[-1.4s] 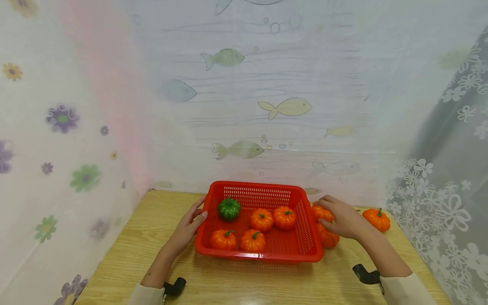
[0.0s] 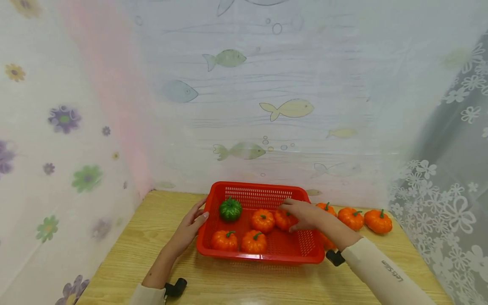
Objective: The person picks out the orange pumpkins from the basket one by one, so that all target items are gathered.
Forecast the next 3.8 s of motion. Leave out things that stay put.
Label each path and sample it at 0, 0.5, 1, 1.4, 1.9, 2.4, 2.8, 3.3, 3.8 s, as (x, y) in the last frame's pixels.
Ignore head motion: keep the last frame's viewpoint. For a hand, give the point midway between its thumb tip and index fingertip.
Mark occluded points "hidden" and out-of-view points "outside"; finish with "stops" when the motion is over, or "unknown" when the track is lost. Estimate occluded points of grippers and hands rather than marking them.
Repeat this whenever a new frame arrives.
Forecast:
small orange pumpkin: (285, 219) (285, 219) (288, 215) (296, 211) (308, 212) (324, 215) (337, 219) (352, 226) (357, 235)
right hand: (281, 220) (280, 219) (283, 215) (291, 212) (304, 214) (319, 216) (332, 220) (346, 226) (349, 235)

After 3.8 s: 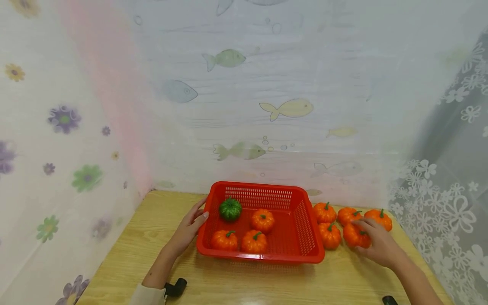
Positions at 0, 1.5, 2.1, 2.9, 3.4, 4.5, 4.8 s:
small orange pumpkin: (262, 221) (262, 221) (262, 221) (263, 220) (262, 220) (267, 214) (275, 214)
right hand: (349, 235) (309, 205) (276, 210) (260, 219) (260, 221) (265, 213) (273, 213)

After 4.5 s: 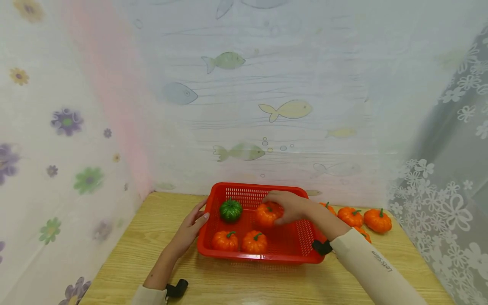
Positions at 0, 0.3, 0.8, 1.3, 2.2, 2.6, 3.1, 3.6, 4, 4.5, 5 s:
small orange pumpkin: (268, 214) (276, 214) (293, 213) (317, 213) (354, 221) (371, 226) (385, 234) (387, 242) stops
right hand: (266, 214) (273, 214) (290, 213) (313, 212) (352, 219) (367, 222) (383, 230) (386, 239) (386, 239) (378, 229) (349, 218)

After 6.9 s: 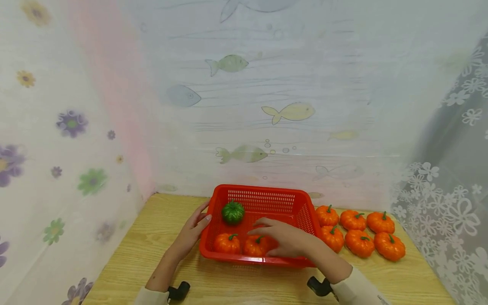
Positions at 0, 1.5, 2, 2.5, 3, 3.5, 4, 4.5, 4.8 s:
small orange pumpkin: (256, 246) (265, 241) (283, 238) (306, 245) (330, 251) (348, 259) (343, 267) (339, 269) (338, 269)
right hand: (254, 245) (262, 240) (279, 239) (300, 244) (324, 250) (340, 258) (336, 265) (332, 266) (332, 262)

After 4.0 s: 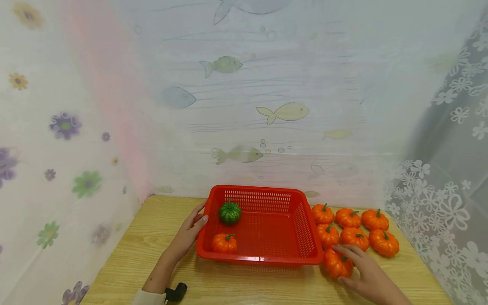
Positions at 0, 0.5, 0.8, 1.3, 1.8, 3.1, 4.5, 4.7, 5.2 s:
small orange pumpkin: (224, 244) (224, 244) (224, 244) (224, 244) (224, 244) (224, 244) (228, 242) (233, 240) (246, 237)
right hand: (332, 263) (328, 264) (328, 260) (312, 248) (277, 243) (226, 236) (222, 243) (226, 241) (240, 237)

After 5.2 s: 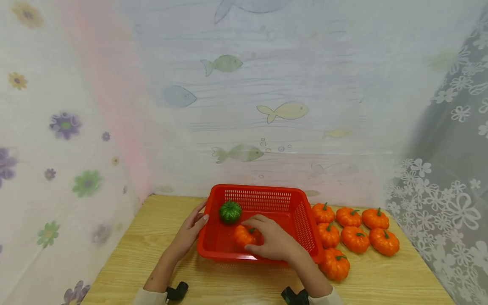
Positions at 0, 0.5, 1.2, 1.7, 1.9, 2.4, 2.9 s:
small orange pumpkin: (246, 236) (263, 234) (293, 236) (320, 236) (329, 238) (352, 248) (365, 257)
right hand: (240, 237) (257, 235) (285, 237) (313, 238) (323, 238) (344, 249) (356, 256)

